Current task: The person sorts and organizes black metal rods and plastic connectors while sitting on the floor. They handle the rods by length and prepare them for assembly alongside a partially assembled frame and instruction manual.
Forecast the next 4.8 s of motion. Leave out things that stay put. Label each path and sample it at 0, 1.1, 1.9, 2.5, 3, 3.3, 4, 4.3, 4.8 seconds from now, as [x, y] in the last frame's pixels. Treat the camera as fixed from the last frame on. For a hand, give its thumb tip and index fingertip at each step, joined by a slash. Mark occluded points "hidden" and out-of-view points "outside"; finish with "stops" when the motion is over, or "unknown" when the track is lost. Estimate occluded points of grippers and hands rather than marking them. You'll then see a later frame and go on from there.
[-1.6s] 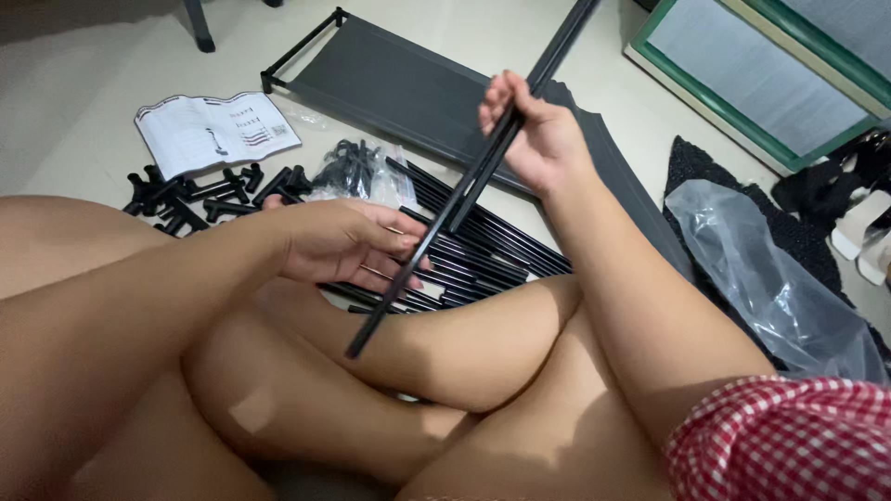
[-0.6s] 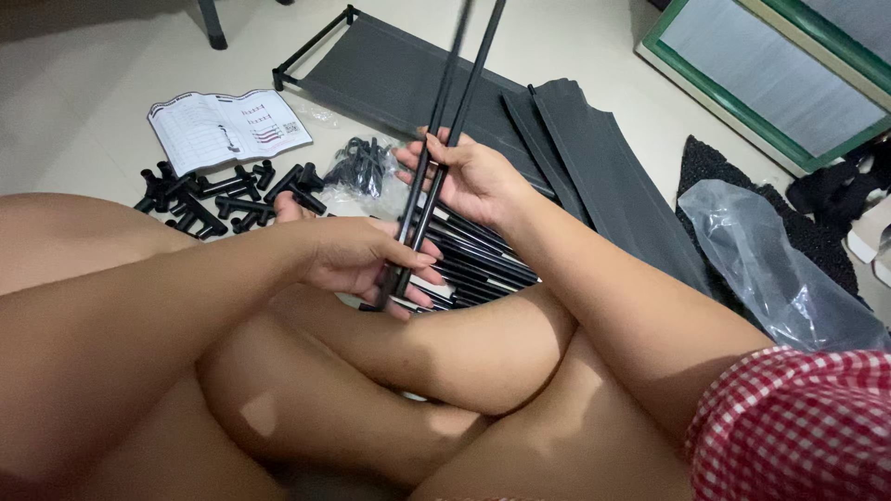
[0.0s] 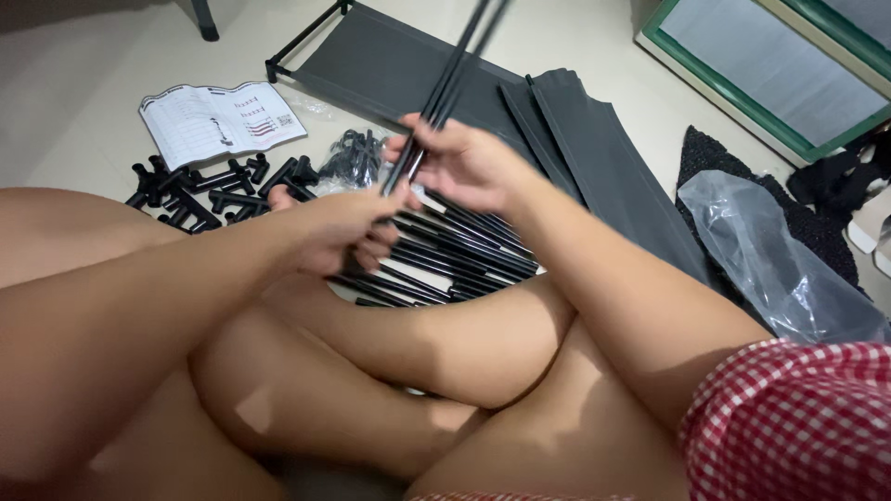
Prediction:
bundle of black metal rods: [434, 118] [348, 99] [347, 92] [347, 96] stops
long black metal rod: hidden hidden [501, 155] [494, 178] [485, 189] [491, 184] [496, 182] [497, 186] [494, 190]
small clear plastic bag: [396, 175] [396, 175] [400, 149] [391, 194] stops
left hand: [411, 185]/[419, 211] [379, 145]/[351, 182] [381, 146]/[351, 177] [379, 149]/[351, 179] stops
right hand: [425, 125]/[409, 123] [490, 249]/[505, 238] [531, 222]/[523, 217] [497, 228]/[496, 214] [487, 231]/[484, 224] [489, 221]/[492, 220] [493, 210]/[497, 205] [500, 207]/[504, 197] [499, 205]/[498, 188]

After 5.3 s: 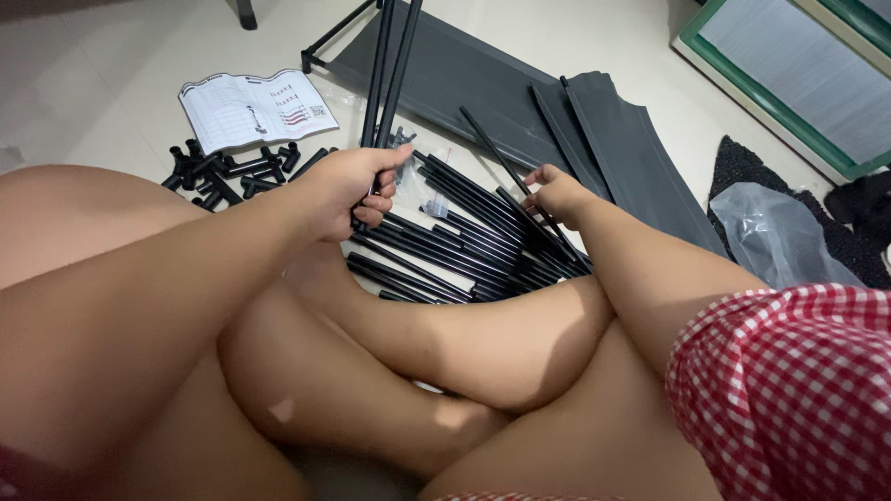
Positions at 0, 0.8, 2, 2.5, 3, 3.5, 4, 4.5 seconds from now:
long black metal rod: [522, 185] [512, 190] [508, 170] stops
left hand: [406, 144]/[381, 176] [400, 142]/[408, 175] [414, 145]/[415, 175] [408, 164]/[416, 179] stops
right hand: [529, 202]/[525, 186] [515, 213]/[517, 187] [489, 214]/[483, 203] [481, 225]/[491, 211] [485, 206]/[486, 199] [484, 213]/[493, 205] [487, 206]/[489, 187] [489, 209]/[493, 204]

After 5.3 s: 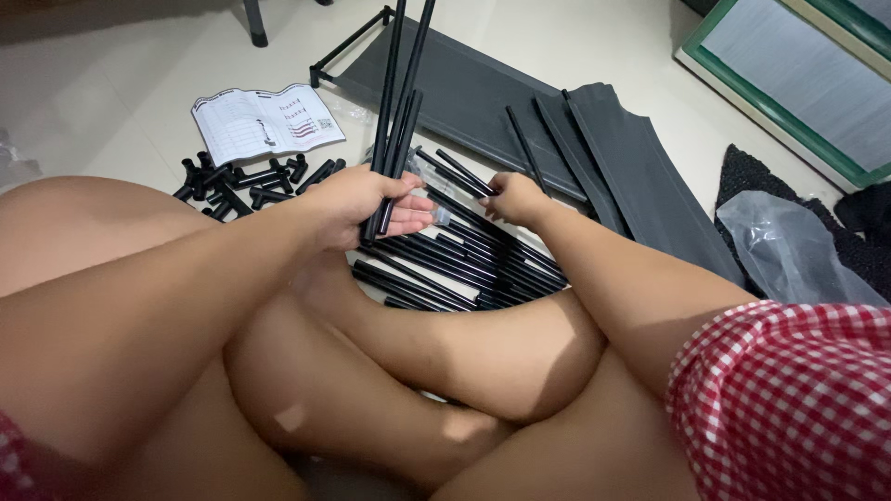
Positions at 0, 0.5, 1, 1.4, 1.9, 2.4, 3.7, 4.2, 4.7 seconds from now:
bundle of black metal rods: [395, 118] [390, 118] [391, 116] [416, 130] [458, 154] [468, 161] [456, 151] [465, 151] [464, 151]
pair of long black rods: [498, 200] [497, 165] [640, 124] [591, 149] [547, 155] [541, 154] [497, 149] [506, 148] [505, 143]
left hand: [408, 177]/[419, 185] [405, 176]/[418, 180] [405, 175]/[418, 174] [423, 180]/[445, 186] [448, 217]/[459, 239] [446, 234]/[466, 235] [444, 219]/[467, 215] [439, 235]/[456, 251] [442, 242]/[462, 233]
right hand: [483, 202]/[487, 198] [474, 164]/[483, 169] outside outside [663, 55]/[656, 42] [610, 66]/[590, 90] [530, 71]/[526, 47] [556, 62]/[556, 38] [536, 66]/[511, 66]

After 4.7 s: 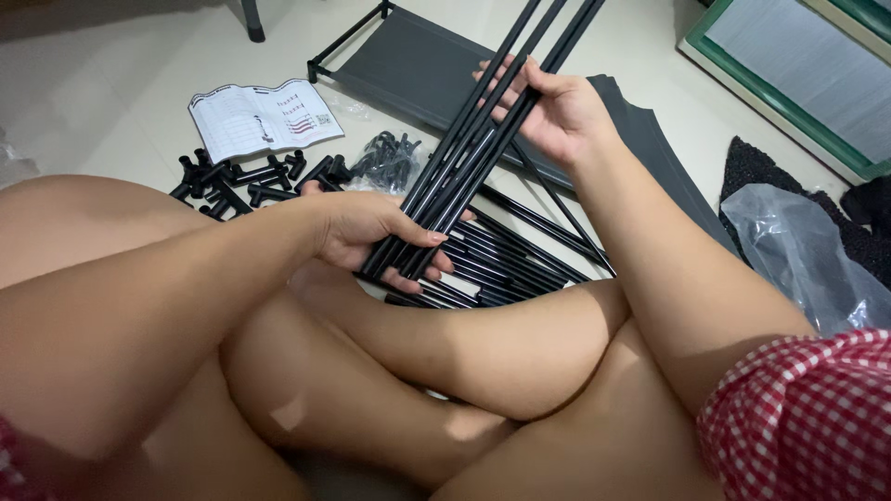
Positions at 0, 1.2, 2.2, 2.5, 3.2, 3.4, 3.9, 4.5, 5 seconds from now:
bundle of black metal rods: [462, 143] [365, 100] [372, 98] [376, 101] [379, 103] [398, 108] [382, 104] [383, 110] [423, 141]
pair of long black rods: [504, 135] [483, 186] stops
short black metal rod: hidden hidden [484, 233] [484, 237] [466, 155] [424, 140] [404, 120] [402, 130] hidden
medium black metal rod: hidden hidden hidden hidden hidden hidden hidden [513, 159] [451, 160]
left hand: [440, 237]/[461, 228] [399, 140]/[394, 155] [402, 145]/[398, 159] [407, 147]/[397, 162] [400, 147]/[420, 151] [410, 151]/[431, 174] [404, 137]/[422, 136] [402, 149]/[418, 149] [438, 190]/[442, 210]
right hand: [535, 56]/[509, 57] [523, 225]/[533, 228] [493, 224]/[496, 216] [485, 234]/[485, 222] [466, 154]/[472, 161] [432, 134]/[434, 149] [469, 243]/[464, 236] [516, 76]/[508, 81] [493, 76]/[476, 89]

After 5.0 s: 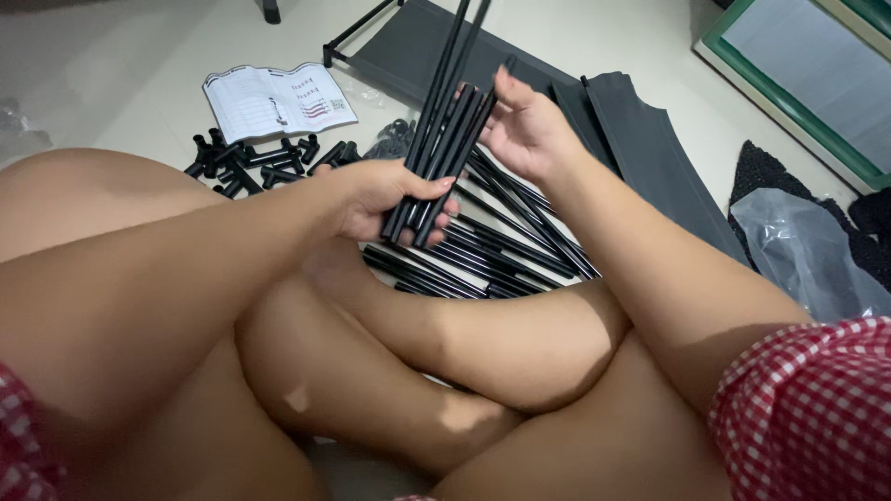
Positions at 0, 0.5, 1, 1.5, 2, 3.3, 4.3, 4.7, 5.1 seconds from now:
bundle of black metal rods: [439, 132] [416, 101] [412, 102] [425, 116] [422, 114] [410, 98] [413, 99] [416, 103] [383, 80]
medium black metal rod: [464, 153] [453, 112] [437, 109] [455, 102] [449, 97] [437, 71] hidden hidden hidden
short black metal rod: hidden [518, 246] [523, 240] [472, 133] [447, 144] [449, 131] [438, 123] hidden hidden
left hand: [451, 182]/[453, 203] [434, 161]/[441, 164] [434, 159]/[445, 163] [439, 171]/[451, 186] [438, 171]/[448, 168] [426, 168]/[435, 157] [426, 141]/[436, 152] [441, 169]/[435, 158] [413, 129]/[414, 135]
right hand: [510, 70]/[491, 82] [498, 233]/[499, 233] [489, 206]/[491, 201] [494, 82]/[500, 80] [463, 90]/[459, 90] [459, 114]/[469, 118] [433, 100]/[454, 101] [434, 99]/[459, 77] [474, 229]/[473, 217]

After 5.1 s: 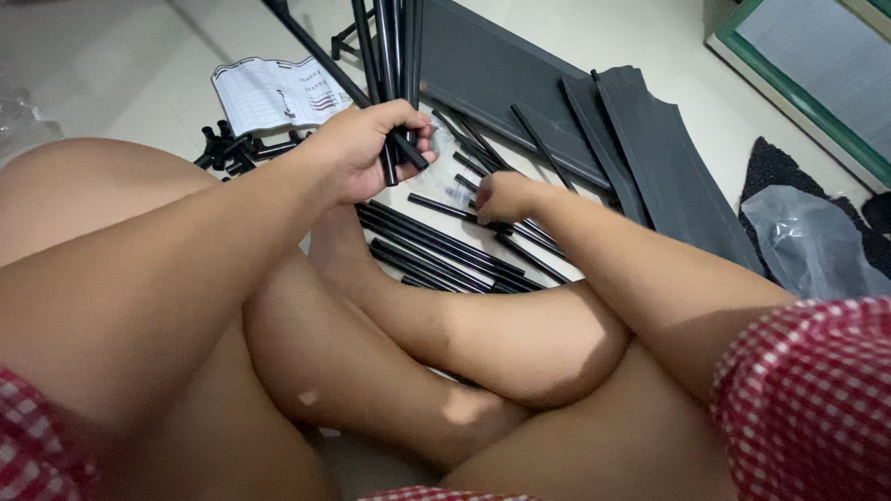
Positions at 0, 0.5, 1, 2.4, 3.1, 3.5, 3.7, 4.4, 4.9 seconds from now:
bundle of black metal rods: [390, 70] [395, 67] [413, 82] [424, 91] [426, 92] [421, 81] [417, 76] [397, 64] [378, 57]
short black metal rod: [459, 213] [478, 93] [447, 100] hidden hidden hidden hidden hidden hidden
short black metal rod: [532, 259] [532, 259] [532, 259] [500, 94] [468, 102] [461, 103] [458, 101] [437, 85] [413, 67]
short black metal rod: hidden hidden hidden hidden hidden hidden hidden [500, 217] [559, 235]
left hand: [420, 119]/[421, 125] [424, 129]/[429, 137] [448, 149]/[454, 136] [447, 164]/[452, 166] [454, 171]/[453, 131] [454, 160]/[457, 140] [449, 154]/[453, 140] [430, 134]/[436, 138] [415, 120]/[418, 123]
right hand: [481, 222]/[480, 210] [483, 116]/[487, 115] [449, 115]/[449, 104] [508, 73]/[513, 86] [470, 86]/[468, 94] [462, 87]/[458, 98] [479, 89]/[463, 115] [479, 195]/[473, 200] [526, 205]/[529, 195]

